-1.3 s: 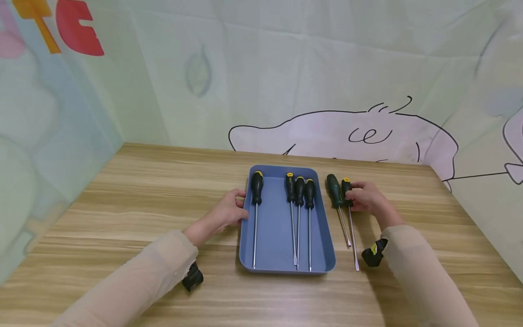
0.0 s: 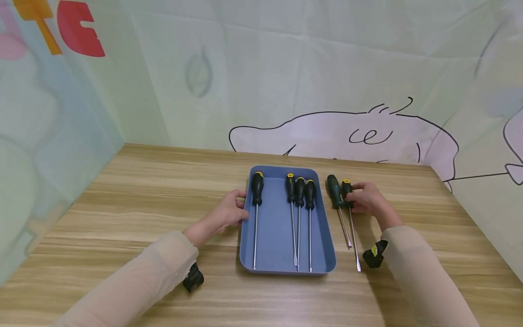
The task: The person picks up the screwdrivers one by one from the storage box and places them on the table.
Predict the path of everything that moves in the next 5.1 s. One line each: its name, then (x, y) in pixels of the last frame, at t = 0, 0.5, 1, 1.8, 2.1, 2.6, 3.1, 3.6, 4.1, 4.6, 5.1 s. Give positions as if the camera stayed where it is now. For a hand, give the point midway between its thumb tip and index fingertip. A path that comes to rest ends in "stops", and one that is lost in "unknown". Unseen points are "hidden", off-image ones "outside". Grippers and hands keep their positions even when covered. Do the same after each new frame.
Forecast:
right hand: (338, 193) (338, 192) (340, 189) (336, 183) (332, 181) (328, 178) (322, 176) (315, 174) (308, 173) (299, 173) (292, 174)

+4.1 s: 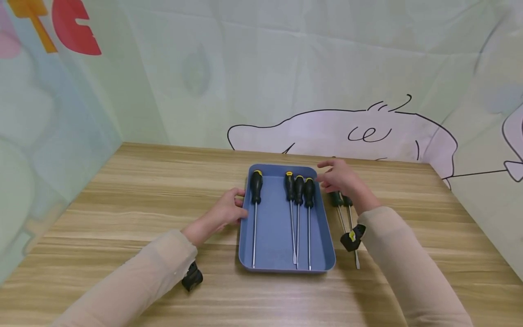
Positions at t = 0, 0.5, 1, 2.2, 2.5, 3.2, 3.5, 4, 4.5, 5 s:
right hand: (307, 171) (298, 172) (291, 172) (274, 176) (269, 178) (260, 184) (257, 186) (253, 190) (248, 193) (246, 196)

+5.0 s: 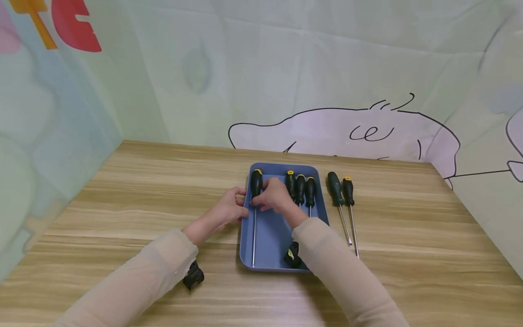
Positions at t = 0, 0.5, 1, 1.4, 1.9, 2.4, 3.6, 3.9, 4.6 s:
large black and yellow screwdriver: (255, 211) (257, 210) (259, 211) (259, 210) (261, 209) (262, 206) (274, 200) (276, 198) (285, 196)
right hand: (247, 195) (248, 194) (249, 194) (249, 192) (251, 191) (252, 189) (263, 180) (265, 179) (273, 178)

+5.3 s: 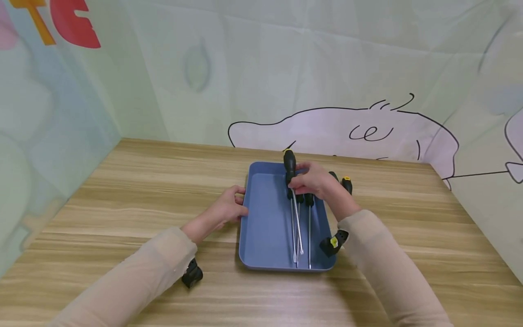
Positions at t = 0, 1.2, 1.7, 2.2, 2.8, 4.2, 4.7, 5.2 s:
large black and yellow screwdriver: (294, 194) (311, 194) (320, 196) (329, 199) (340, 203) (357, 210) (361, 212) (362, 215)
right hand: (283, 176) (299, 175) (307, 177) (316, 180) (326, 185) (344, 192) (347, 194) (347, 197)

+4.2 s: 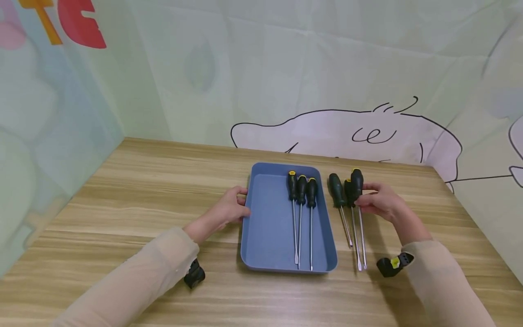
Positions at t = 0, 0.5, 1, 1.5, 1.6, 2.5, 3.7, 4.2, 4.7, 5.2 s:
right hand: (346, 194) (350, 196) (350, 199) (351, 201) (351, 202) (351, 202) (344, 191) (330, 193) (319, 196) (311, 198)

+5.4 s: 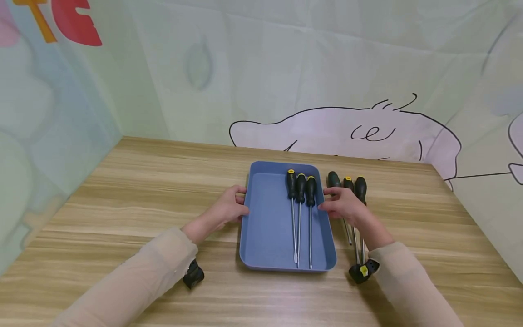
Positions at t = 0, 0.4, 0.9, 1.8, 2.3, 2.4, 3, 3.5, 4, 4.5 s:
left hand: (240, 201) (241, 201) (241, 201) (245, 187) (259, 186) (261, 185) (268, 181) (276, 182) (283, 186) (281, 186)

